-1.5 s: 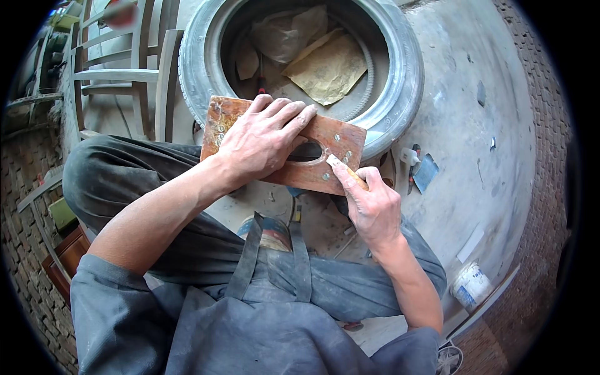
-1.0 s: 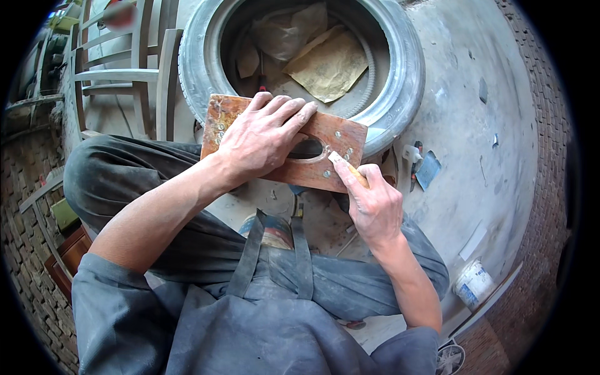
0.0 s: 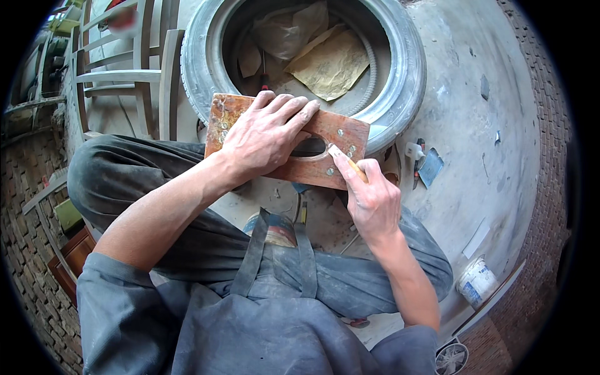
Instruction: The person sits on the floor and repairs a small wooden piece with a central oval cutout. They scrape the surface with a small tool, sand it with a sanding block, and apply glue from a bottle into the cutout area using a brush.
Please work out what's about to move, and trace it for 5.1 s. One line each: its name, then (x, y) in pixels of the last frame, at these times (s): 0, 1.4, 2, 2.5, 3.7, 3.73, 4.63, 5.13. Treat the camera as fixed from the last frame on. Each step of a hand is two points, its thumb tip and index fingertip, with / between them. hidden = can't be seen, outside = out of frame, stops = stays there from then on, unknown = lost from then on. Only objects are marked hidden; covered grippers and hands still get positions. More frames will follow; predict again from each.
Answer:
small metal scraper with orange handle: (354, 168) (313, 200) (328, 189) (352, 171) (341, 238) (337, 240) (331, 249) (357, 252)
folded blue sandpaper: hidden hidden hidden hidden (315, 233) (311, 238) (316, 247) (300, 236)
left hand: (303, 135)/(317, 103) (307, 136)/(318, 103) (308, 136)/(318, 103) (308, 136)/(318, 103) (320, 221)/(321, 186) (323, 226)/(324, 189) (298, 217)/(310, 227) (295, 213)/(298, 206)
right hand: (355, 183)/(338, 156) (316, 175)/(311, 178) (325, 184)/(322, 190) (350, 169)/(346, 178) (327, 224)/(331, 225) (326, 230)/(331, 230) (333, 247)/(320, 236) (405, 238)/(349, 234)

